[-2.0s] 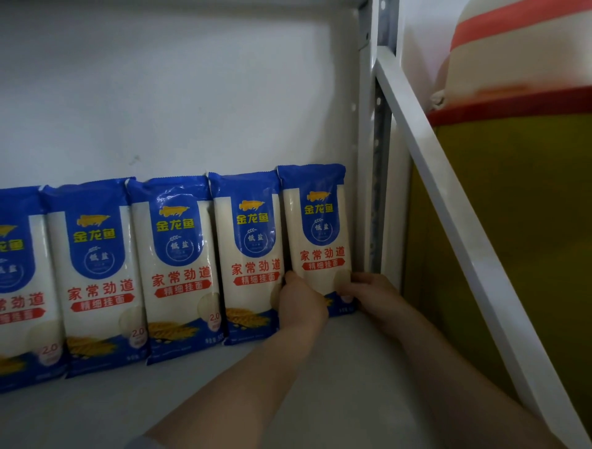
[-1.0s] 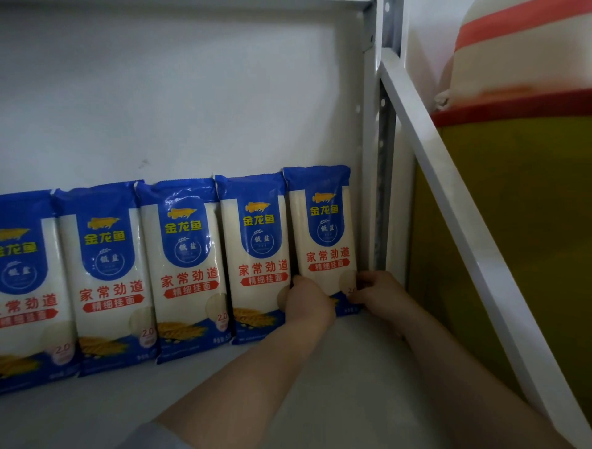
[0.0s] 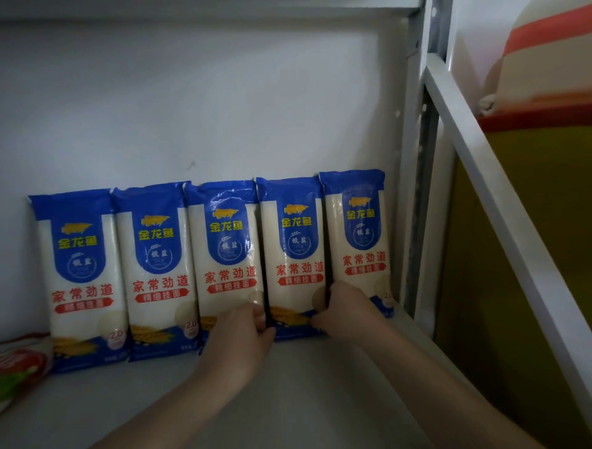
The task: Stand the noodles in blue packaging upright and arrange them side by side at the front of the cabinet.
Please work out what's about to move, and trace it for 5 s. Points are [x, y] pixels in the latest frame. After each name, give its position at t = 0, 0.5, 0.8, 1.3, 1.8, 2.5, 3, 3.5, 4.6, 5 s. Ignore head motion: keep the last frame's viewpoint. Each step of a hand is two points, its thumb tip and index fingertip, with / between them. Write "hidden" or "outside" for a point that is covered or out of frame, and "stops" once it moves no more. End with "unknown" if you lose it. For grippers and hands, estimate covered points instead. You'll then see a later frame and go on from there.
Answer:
left hand: [274, 322]/[275, 326] [281, 316]/[280, 309] [285, 308]/[285, 303] [281, 265]/[283, 270] [325, 288]/[308, 270] [306, 298]/[300, 285] [291, 306]/[290, 297] [288, 306]/[285, 294] [232, 319]/[235, 305] [211, 332]/[213, 336]
right hand: [311, 317]/[316, 313] [315, 315]/[316, 298] [320, 308]/[319, 294] [332, 284]/[333, 288] [355, 295]/[371, 273] [371, 309]/[374, 286] [372, 308]/[368, 286] [374, 298]/[371, 294] [316, 278]/[324, 281] [249, 326]/[252, 321]

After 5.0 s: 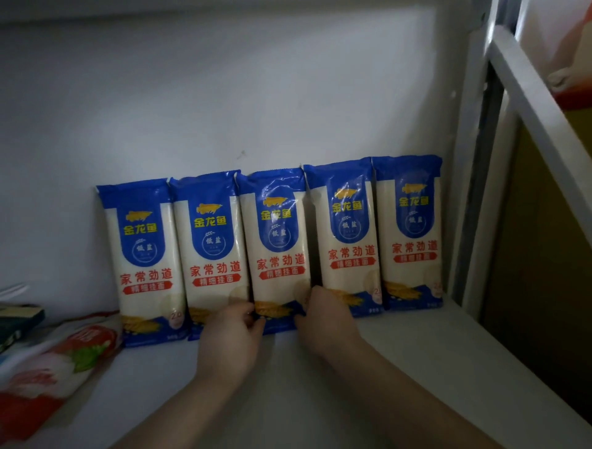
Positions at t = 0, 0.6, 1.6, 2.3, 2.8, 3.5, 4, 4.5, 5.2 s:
left hand: [263, 316]/[265, 320] [262, 304]/[266, 306] [259, 304]/[263, 301] [305, 314]/[305, 309] [274, 314]/[285, 298] [330, 231]/[336, 184] [321, 227]/[324, 179] [360, 293]/[390, 261] [399, 287]/[399, 294]
right hand: [299, 311]/[301, 307] [310, 300]/[311, 307] [308, 305]/[309, 311] [355, 307]/[373, 298] [355, 308]/[364, 303] [381, 303]/[371, 299] [379, 304]/[369, 301] [379, 292]/[413, 266] [427, 275]/[423, 258]

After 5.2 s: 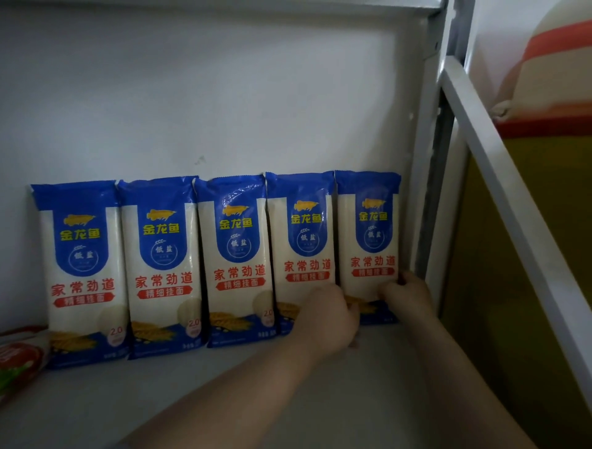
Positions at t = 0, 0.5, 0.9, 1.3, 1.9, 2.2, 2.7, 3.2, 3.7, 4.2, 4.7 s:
left hand: [356, 301]/[356, 309] [357, 322]/[361, 344] [341, 320]/[342, 324] [326, 316]/[333, 323] [316, 322]/[324, 310] [316, 325]/[323, 313] [315, 325]/[322, 312] [342, 296]/[351, 268] [367, 224]/[361, 177] [366, 224]/[359, 173] [318, 317]/[318, 276]
right hand: [384, 289]/[381, 273] [375, 297]/[380, 282] [361, 307]/[371, 292] [346, 315]/[364, 290] [352, 311]/[365, 289] [370, 303]/[379, 290] [372, 300]/[380, 285] [381, 296]/[387, 284] [378, 303]/[381, 283] [380, 295]/[388, 293] [361, 259]/[367, 250]

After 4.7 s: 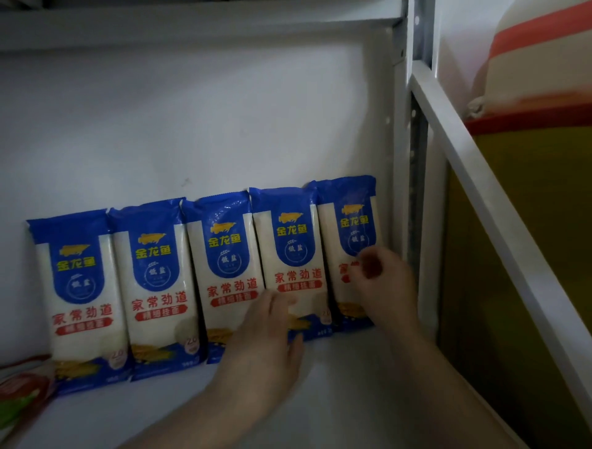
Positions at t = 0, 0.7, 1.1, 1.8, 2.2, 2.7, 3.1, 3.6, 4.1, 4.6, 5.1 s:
left hand: [308, 326]/[306, 286] [310, 363]/[296, 313] [306, 349]/[283, 305] [306, 334]/[287, 307] [311, 347]/[305, 324] [298, 343]/[293, 319] [305, 342]/[294, 312] [269, 350]/[277, 363] [223, 346]/[216, 365] [216, 342]/[213, 367] [203, 350]/[201, 379]
right hand: [350, 265]/[355, 255] [273, 237]/[294, 197] [304, 235]/[307, 222] [338, 320]/[333, 326] [304, 324]/[302, 321] [311, 320]/[306, 308] [319, 319]/[319, 316] [312, 305]/[317, 313] [266, 342]/[269, 338] [269, 335]/[273, 341] [259, 336]/[269, 341]

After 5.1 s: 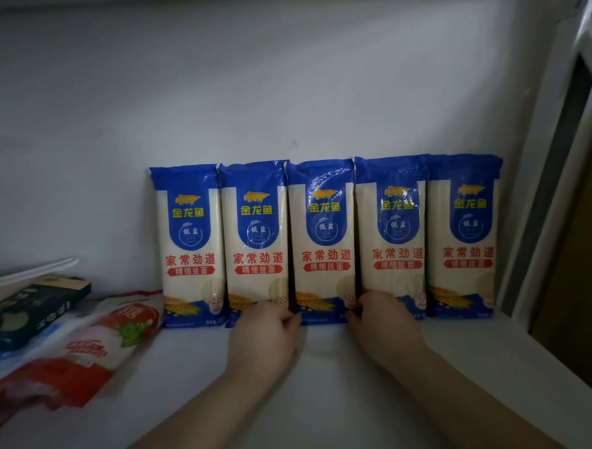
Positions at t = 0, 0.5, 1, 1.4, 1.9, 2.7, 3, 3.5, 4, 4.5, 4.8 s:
blue and white noodle pack: [463, 237] [463, 237] [463, 237] [463, 237] [463, 237] [463, 237] [463, 237] [462, 237] [459, 237] [452, 238] [452, 238]
left hand: [295, 311]/[293, 337] [243, 312]/[234, 327] [240, 307]/[235, 325] [238, 306]/[235, 324] [239, 307]/[236, 325] [239, 307]/[238, 322] [239, 307]/[238, 320] [318, 339]/[316, 325] [306, 324]/[316, 308] [307, 310]/[318, 296] [285, 341]/[278, 334]
right hand: [348, 307]/[354, 314] [276, 316]/[282, 319] [294, 315]/[298, 307] [291, 319]/[292, 317] [321, 310]/[330, 309] [377, 308]/[400, 289] [376, 308]/[400, 288] [454, 309]/[472, 276] [451, 306]/[464, 274] [438, 308]/[452, 276] [448, 310]/[468, 300]

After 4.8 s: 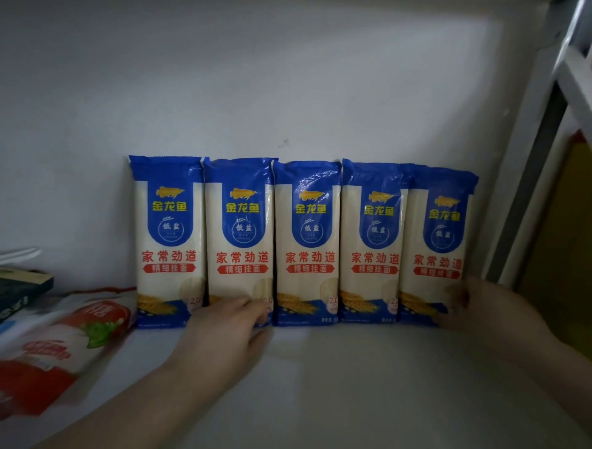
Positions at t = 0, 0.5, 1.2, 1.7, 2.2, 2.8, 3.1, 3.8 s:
left hand: [266, 344]/[260, 337] [193, 317]/[162, 286] [206, 219]/[154, 182] [205, 196]/[173, 198] [169, 191]/[173, 194] [230, 252]/[217, 203] [229, 247]/[221, 203] [222, 264]/[196, 207]
right hand: [427, 316]/[446, 307] [414, 320]/[443, 285] [363, 236]/[376, 185] [236, 192]/[250, 159] [269, 157]/[260, 157] [300, 159]/[304, 161] [322, 156]/[319, 158] [410, 267]/[415, 246]

